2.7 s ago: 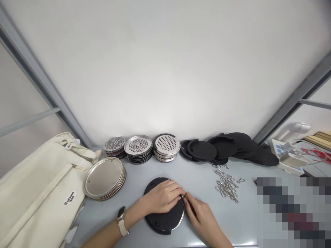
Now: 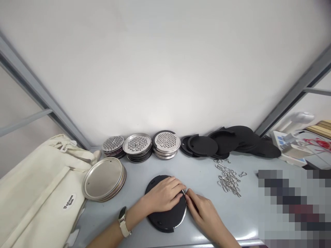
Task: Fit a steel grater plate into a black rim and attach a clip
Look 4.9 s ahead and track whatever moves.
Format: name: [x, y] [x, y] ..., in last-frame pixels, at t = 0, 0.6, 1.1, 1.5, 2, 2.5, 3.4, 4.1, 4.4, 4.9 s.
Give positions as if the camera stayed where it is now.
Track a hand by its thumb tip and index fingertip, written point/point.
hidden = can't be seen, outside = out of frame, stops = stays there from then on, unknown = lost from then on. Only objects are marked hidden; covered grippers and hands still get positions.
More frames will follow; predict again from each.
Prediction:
left hand: [181, 195]/[187, 190] [179, 198]/[187, 191] [182, 200]/[186, 194] [182, 201]/[186, 195] [182, 202]/[185, 197] stops
right hand: [187, 198]/[185, 199] [188, 196]/[186, 200] [187, 199]/[186, 204] [188, 199]/[186, 204] [189, 199]/[189, 205] [189, 200]/[190, 207] [189, 203]/[190, 209] stops

